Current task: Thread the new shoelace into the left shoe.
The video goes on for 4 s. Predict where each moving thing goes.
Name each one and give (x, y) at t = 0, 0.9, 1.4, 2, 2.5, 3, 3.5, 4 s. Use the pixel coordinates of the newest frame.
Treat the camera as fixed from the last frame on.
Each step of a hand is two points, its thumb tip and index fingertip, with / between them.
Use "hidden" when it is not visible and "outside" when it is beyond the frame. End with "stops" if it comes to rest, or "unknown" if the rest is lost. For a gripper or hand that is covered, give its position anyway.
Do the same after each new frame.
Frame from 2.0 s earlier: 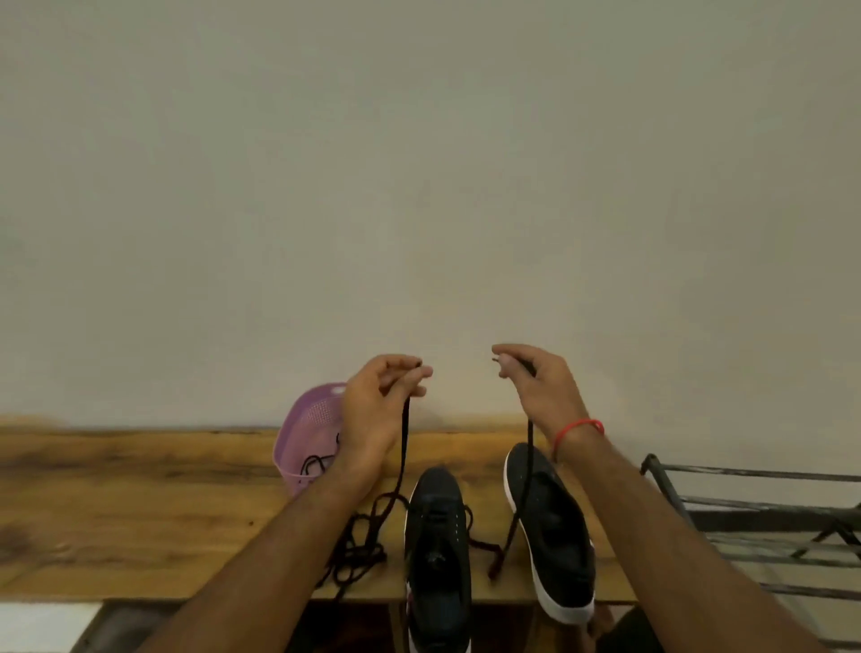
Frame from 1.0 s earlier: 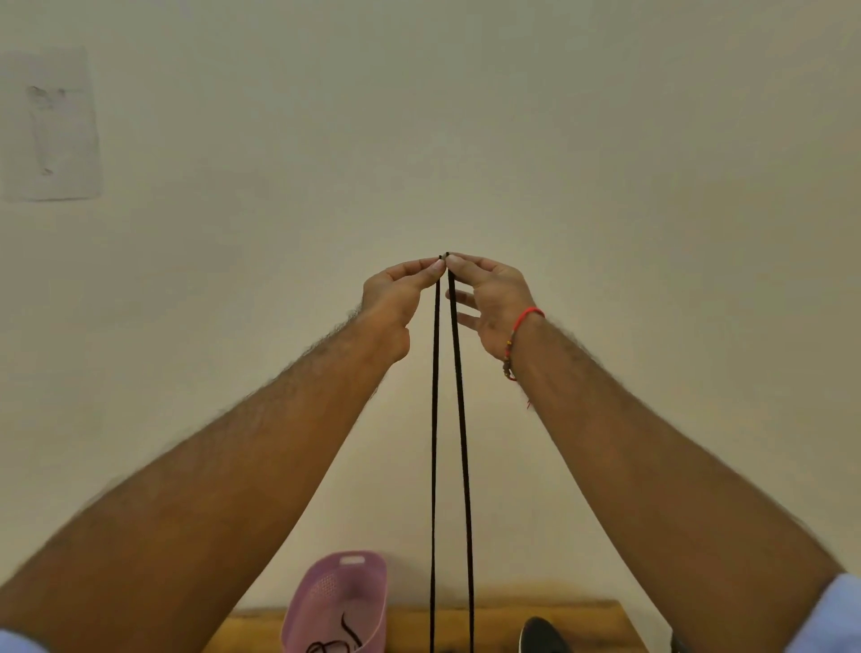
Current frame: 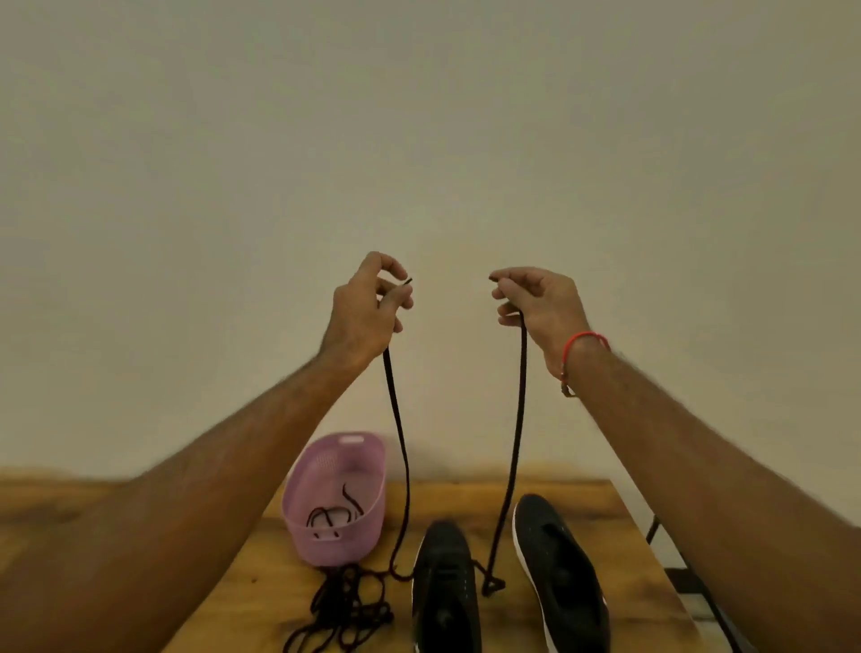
black shoelace: (406, 485) (430, 566) (426, 570) (398, 560) (403, 528) (422, 561) (398, 545) (412, 533)
black sneaker with white sole: (447, 599) (444, 622) stops
left hand: (403, 284)/(404, 279) (418, 559)/(422, 571) (418, 568)/(423, 568) (386, 508)/(395, 512) (377, 490)/(381, 493) (425, 563)/(428, 559) (376, 490)/(389, 494) (400, 509)/(401, 508)
right hand: (505, 289)/(492, 284) (436, 567)/(439, 569) (428, 568)/(429, 566) (442, 564)/(424, 546) (448, 567)/(426, 544) (442, 571)/(425, 559) stops

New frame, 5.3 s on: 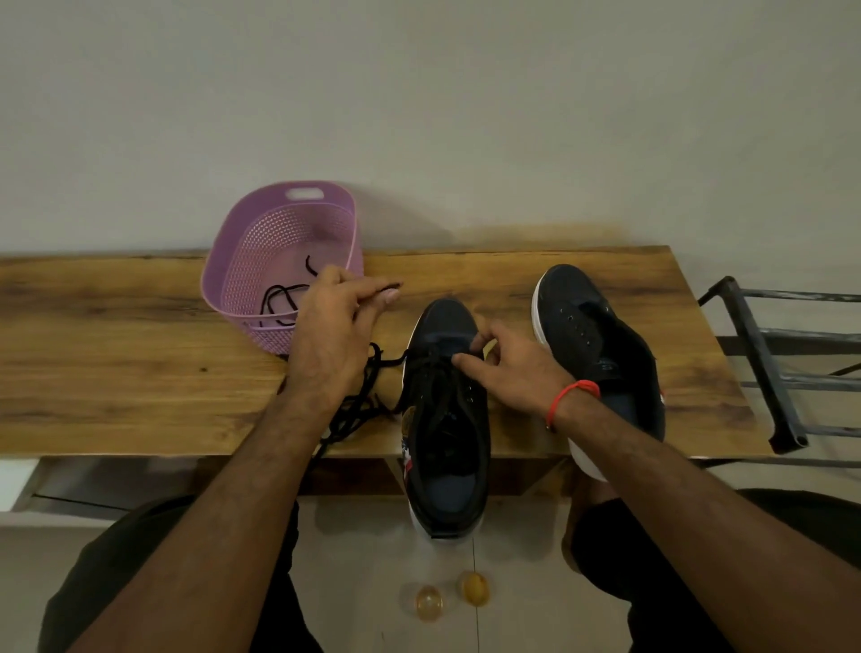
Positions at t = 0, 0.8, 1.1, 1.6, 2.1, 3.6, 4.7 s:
black shoelace: (398, 361) (479, 364) (480, 364) (495, 343) (502, 341) (481, 359) (451, 360)
left hand: (395, 291)/(395, 273) (472, 360)/(467, 358) (473, 363)/(468, 359) (453, 367)/(436, 317) (439, 372)/(421, 313) (437, 370)/(402, 306) (419, 345)/(417, 358)
right hand: (454, 354)/(469, 351) (486, 355)/(481, 364) (486, 352)/(479, 364) (534, 299)/(525, 302) (557, 293)/(558, 301) (505, 350)/(516, 351) (481, 362)/(482, 341)

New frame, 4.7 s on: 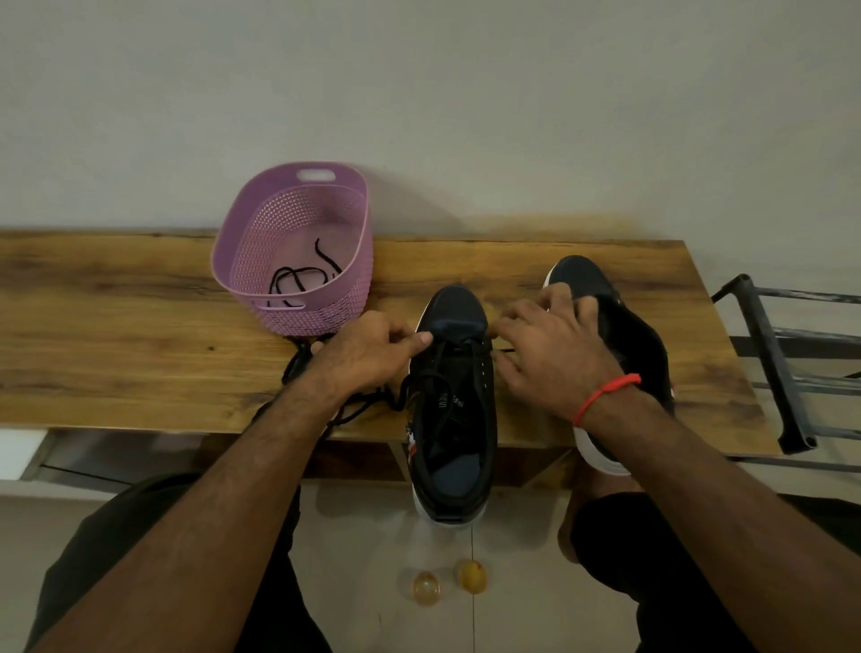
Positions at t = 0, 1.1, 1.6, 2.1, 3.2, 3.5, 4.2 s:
black shoelace: (460, 347) (464, 353) (456, 351) (418, 331) (448, 353) (439, 353) (437, 358)
left hand: (429, 331)/(425, 344) (423, 344)/(416, 351) (422, 311)/(435, 315) (361, 234)/(379, 205) (462, 371)/(436, 364) (422, 358)/(437, 363) (431, 348)/(433, 360)
right hand: (490, 350)/(492, 329) (499, 352)/(502, 353) (529, 331)/(498, 312) (500, 328)/(496, 330) (461, 339)/(463, 338) (457, 356)/(450, 343) (444, 359)/(448, 347)

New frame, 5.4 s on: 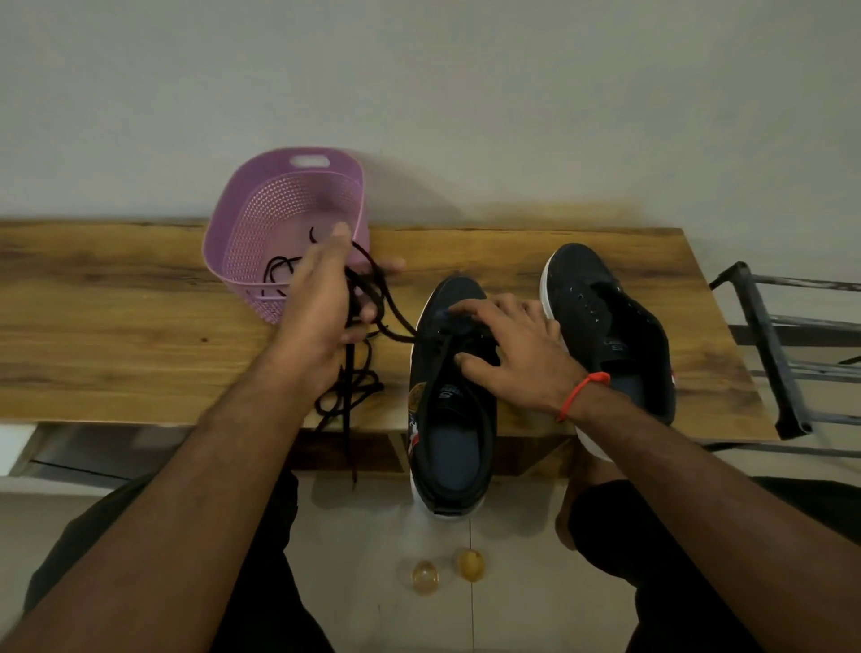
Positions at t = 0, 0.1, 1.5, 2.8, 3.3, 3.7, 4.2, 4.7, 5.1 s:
black shoelace: (393, 316) (399, 354) (432, 334) (428, 344) (420, 348) (422, 341) (467, 287) (488, 273) (474, 291)
left hand: (342, 231)/(373, 251) (410, 268)/(409, 289) (437, 324)/(426, 333) (426, 345)/(422, 334) (431, 286)/(447, 280) (425, 315)/(422, 314) (416, 274)/(420, 269) (428, 287)/(434, 282) (446, 299)/(452, 290)
right hand: (456, 355)/(450, 305) (452, 357)/(449, 305) (455, 364)/(443, 306) (453, 364)/(446, 309) (448, 342)/(440, 318) (462, 348)/(443, 307) (492, 294)/(490, 299) (539, 262)/(520, 258) (495, 282)/(483, 293)

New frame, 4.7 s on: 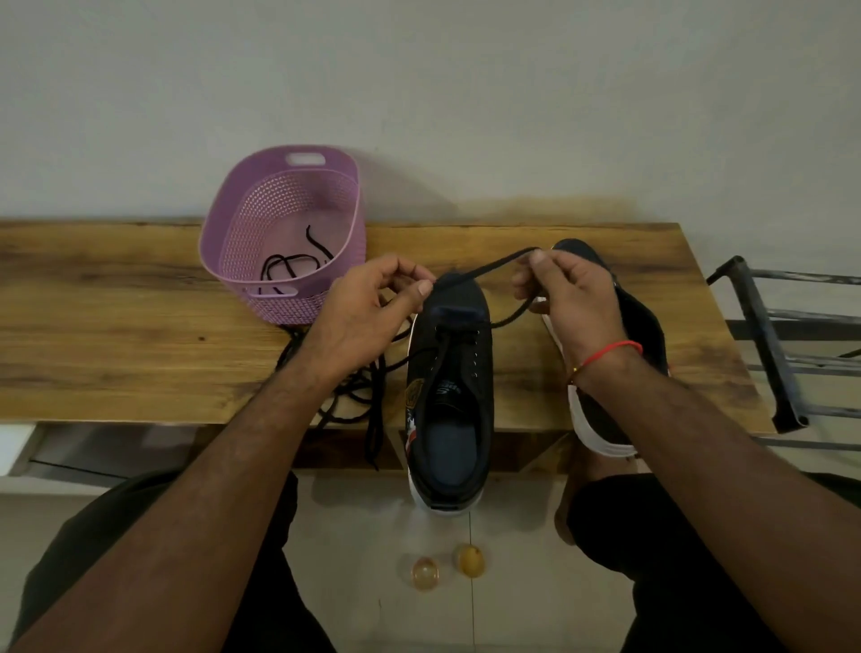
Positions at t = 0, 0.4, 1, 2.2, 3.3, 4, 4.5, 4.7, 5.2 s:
black shoelace: (484, 269) (470, 287) (479, 277) (474, 324) (487, 350) (506, 348) (510, 334) (483, 346) (495, 343)
left hand: (425, 284)/(430, 279) (442, 296)/(448, 286) (438, 295)/(440, 284) (459, 318)/(473, 305) (482, 357)/(475, 345) (458, 353)/(438, 296) (453, 347)/(434, 307) (455, 342)/(435, 313) (434, 335)/(429, 348)
right hand: (535, 258)/(516, 254) (491, 278)/(479, 289) (504, 271)/(496, 277) (460, 349)/(481, 347) (490, 344)/(479, 351) (514, 292)/(512, 302) (576, 271)/(570, 249) (489, 358)/(486, 343) (508, 335)/(503, 313)

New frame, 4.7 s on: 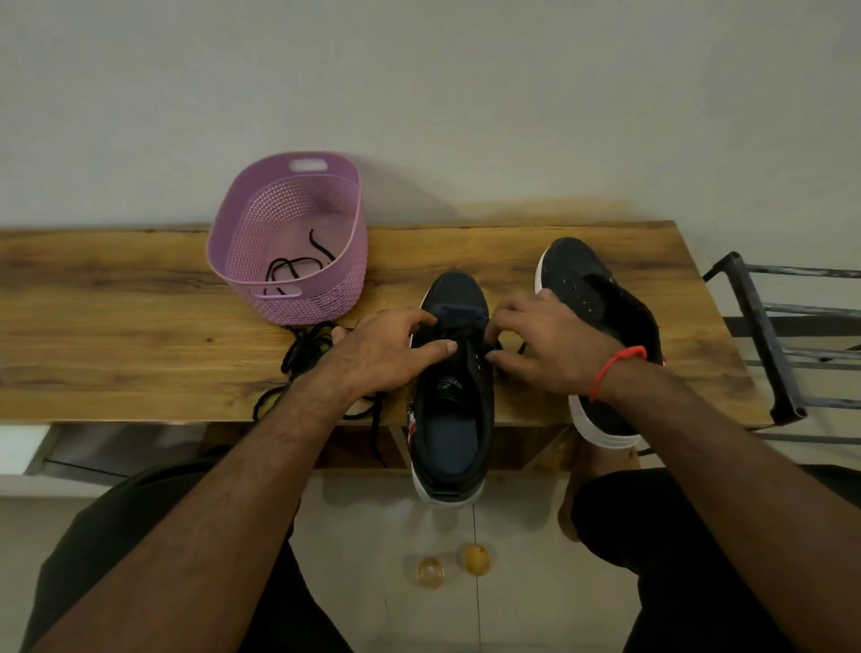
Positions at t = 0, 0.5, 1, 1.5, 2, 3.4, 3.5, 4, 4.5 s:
black shoelace: (482, 342) (493, 339) (495, 338) (491, 349) (492, 352) (466, 246) (477, 204) outside hidden
left hand: (454, 338)/(434, 311) (433, 332)/(428, 345) (424, 334)/(418, 338) (427, 338)/(422, 347) (427, 336)/(418, 350) (431, 97)/(468, 127) outside/(472, 14) unknown
right hand: (488, 353)/(485, 339) (505, 330)/(501, 309) (523, 333)/(517, 303) (521, 353)/(527, 354) (510, 356)/(516, 359) (535, 88)/(505, 131) outside/(527, 19) unknown

